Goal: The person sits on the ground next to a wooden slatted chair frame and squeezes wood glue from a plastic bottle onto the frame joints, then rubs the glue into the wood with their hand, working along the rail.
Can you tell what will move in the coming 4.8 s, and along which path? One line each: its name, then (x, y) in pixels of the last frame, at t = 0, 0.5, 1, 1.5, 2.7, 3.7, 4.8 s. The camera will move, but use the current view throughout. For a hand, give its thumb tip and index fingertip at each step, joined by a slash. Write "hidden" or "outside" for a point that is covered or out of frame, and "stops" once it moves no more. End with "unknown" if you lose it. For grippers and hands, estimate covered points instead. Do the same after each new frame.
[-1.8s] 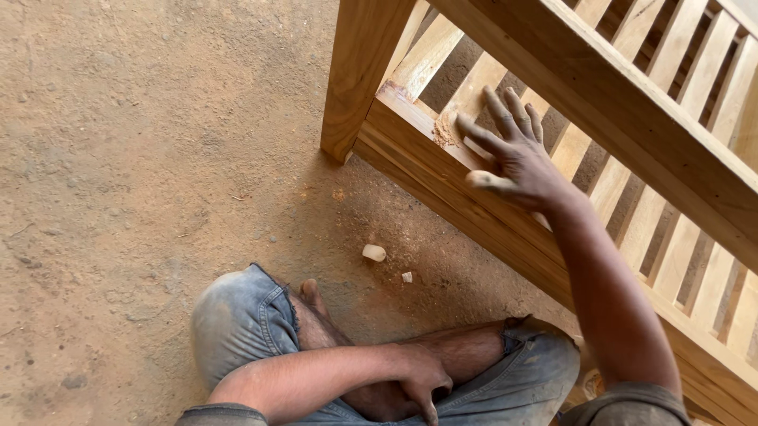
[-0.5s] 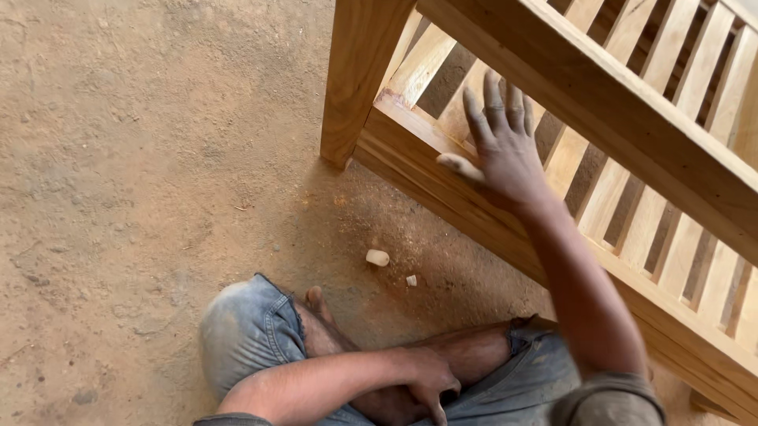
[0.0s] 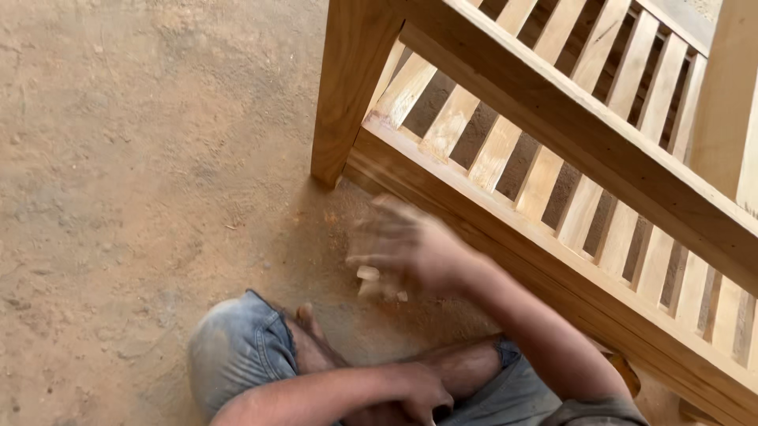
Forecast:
white plastic glue bottle: (368, 276) (367, 276) (367, 277) (409, 299) (521, 189) (524, 193) (529, 196)
right hand: (402, 215)/(387, 181) (344, 320)/(334, 296) (360, 294)/(373, 263) (395, 302)/(412, 279) (512, 197)/(533, 186) (517, 199)/(537, 191) (522, 201)/(544, 194)

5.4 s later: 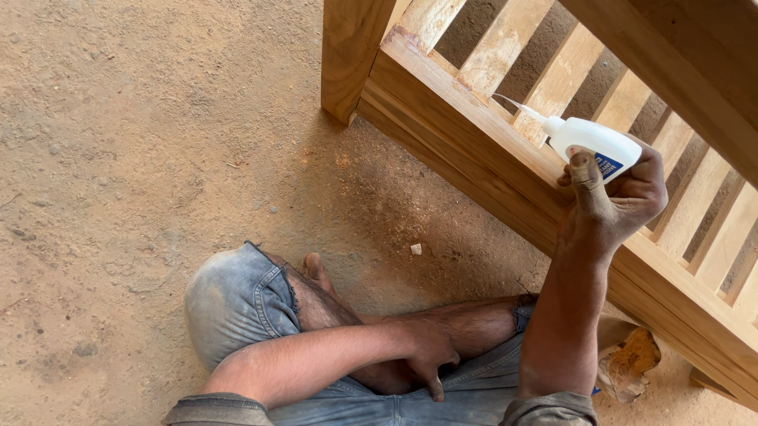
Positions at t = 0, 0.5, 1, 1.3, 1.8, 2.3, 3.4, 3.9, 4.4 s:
white plastic glue bottle: (595, 148) (593, 148) (601, 150) (603, 152) (603, 154) (605, 156) (615, 148) (584, 131) (580, 129)
right hand: (582, 152)/(609, 146) (583, 152)/(609, 151) (588, 151)/(618, 149) (589, 153)/(619, 150) (591, 153)/(619, 153) (592, 155)/(622, 156) (603, 154)/(632, 145) (574, 130)/(601, 129) (571, 130)/(600, 127)

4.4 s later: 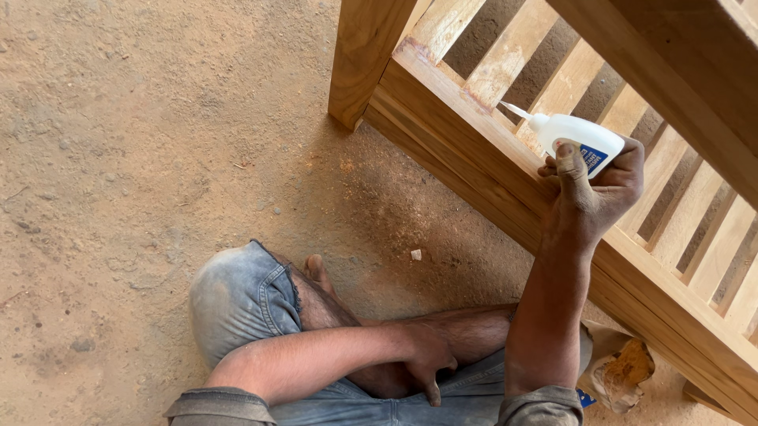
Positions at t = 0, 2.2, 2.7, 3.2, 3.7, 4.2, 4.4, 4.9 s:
white plastic glue bottle: (579, 142) hidden hidden (388, 201) stops

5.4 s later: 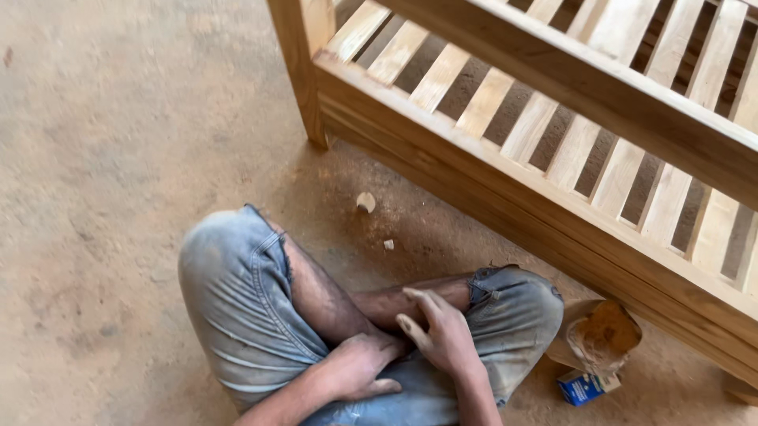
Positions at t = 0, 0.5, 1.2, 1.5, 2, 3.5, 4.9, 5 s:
white plastic glue bottle: (365, 202) (365, 202) (371, 208) (457, 236) (537, 162) (517, 157) (515, 155) (511, 151)
left hand: (397, 389)/(402, 352) (402, 406)/(397, 370) (403, 380)/(402, 352) (413, 389)/(424, 359) (438, 401)/(442, 367) (440, 406)/(439, 376) stops
right hand: (401, 319)/(409, 290) (388, 340)/(391, 314) (360, 212)/(376, 190) (447, 243)/(468, 221) (535, 170)/(553, 165) (513, 166)/(529, 171) (510, 165)/(526, 157) (505, 161)/(524, 148)

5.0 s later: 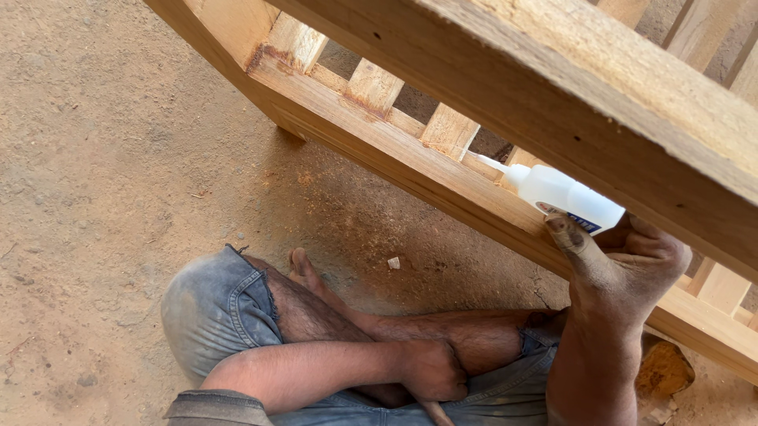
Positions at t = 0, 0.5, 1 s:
white plastic glue bottle: (568, 199) (570, 201) (583, 203)

